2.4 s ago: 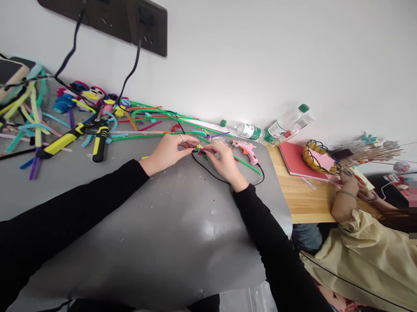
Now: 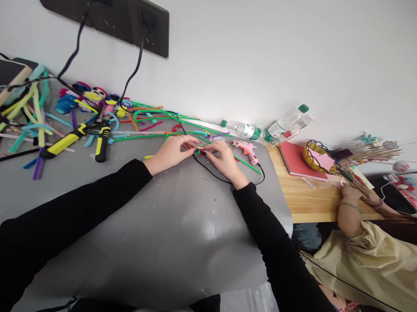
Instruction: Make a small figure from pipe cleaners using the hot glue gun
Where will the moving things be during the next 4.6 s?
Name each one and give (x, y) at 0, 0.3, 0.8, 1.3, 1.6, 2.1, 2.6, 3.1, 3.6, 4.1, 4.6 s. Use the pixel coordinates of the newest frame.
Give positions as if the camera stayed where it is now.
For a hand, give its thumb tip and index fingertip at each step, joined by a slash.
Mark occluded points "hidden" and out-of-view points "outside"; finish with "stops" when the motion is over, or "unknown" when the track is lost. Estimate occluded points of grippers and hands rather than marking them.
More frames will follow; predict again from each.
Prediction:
left hand: (196, 149)/(199, 144) (196, 147)/(198, 142) (191, 141)/(201, 138) (189, 131)/(199, 137) (195, 145)/(197, 138) (196, 155)/(205, 142) (195, 155)/(205, 143) (196, 154)/(206, 144) (195, 150)/(205, 144) (193, 148)/(203, 144) (189, 141)/(199, 135)
right hand: (204, 151)/(202, 152) (205, 149)/(203, 152) (210, 150)/(204, 151) (210, 152)/(203, 151) (210, 152)/(207, 149) (206, 154)/(206, 152) (209, 152)/(207, 149) (219, 138)/(215, 146) (219, 137)/(216, 147) (215, 141)/(208, 140) (226, 138)/(222, 127)

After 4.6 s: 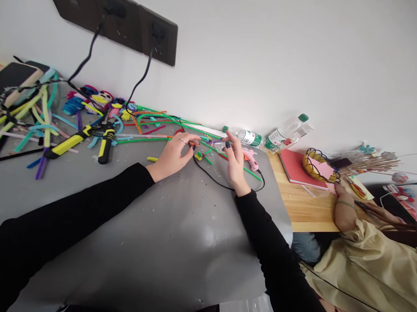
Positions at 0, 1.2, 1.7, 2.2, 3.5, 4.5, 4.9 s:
left hand: (191, 146)/(201, 141) (185, 134)/(180, 121) (196, 149)/(201, 145) (189, 145)/(196, 132) (194, 147)/(199, 142) (201, 156)/(203, 159) (203, 158)/(203, 160)
right hand: (227, 144)/(224, 133) (217, 148)/(219, 146) (217, 146)/(216, 159) (219, 148)/(217, 148) (217, 148)/(213, 147) (208, 156)/(206, 140) (205, 158)/(203, 141)

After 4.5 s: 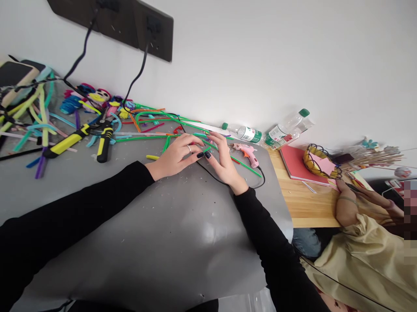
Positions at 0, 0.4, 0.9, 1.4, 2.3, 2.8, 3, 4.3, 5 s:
right hand: (207, 153)/(205, 137) (204, 156)/(202, 138) (204, 155)/(201, 139) (203, 155)/(200, 140) (203, 155)/(198, 143) (207, 153)/(201, 140) (210, 150)/(204, 139) (213, 151)/(207, 134) (207, 150)/(201, 139)

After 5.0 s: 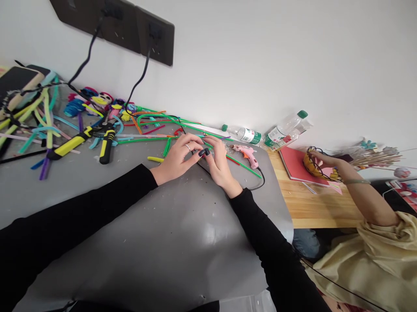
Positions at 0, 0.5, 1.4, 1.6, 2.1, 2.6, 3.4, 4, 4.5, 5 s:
right hand: (207, 151)/(202, 140) (206, 151)/(201, 141) (204, 151)/(200, 141) (205, 152)/(200, 141) (205, 154)/(200, 139) (207, 151)/(202, 139) (207, 153)/(200, 141) (206, 154)/(198, 141) (204, 152)/(201, 142) (205, 153)/(206, 160)

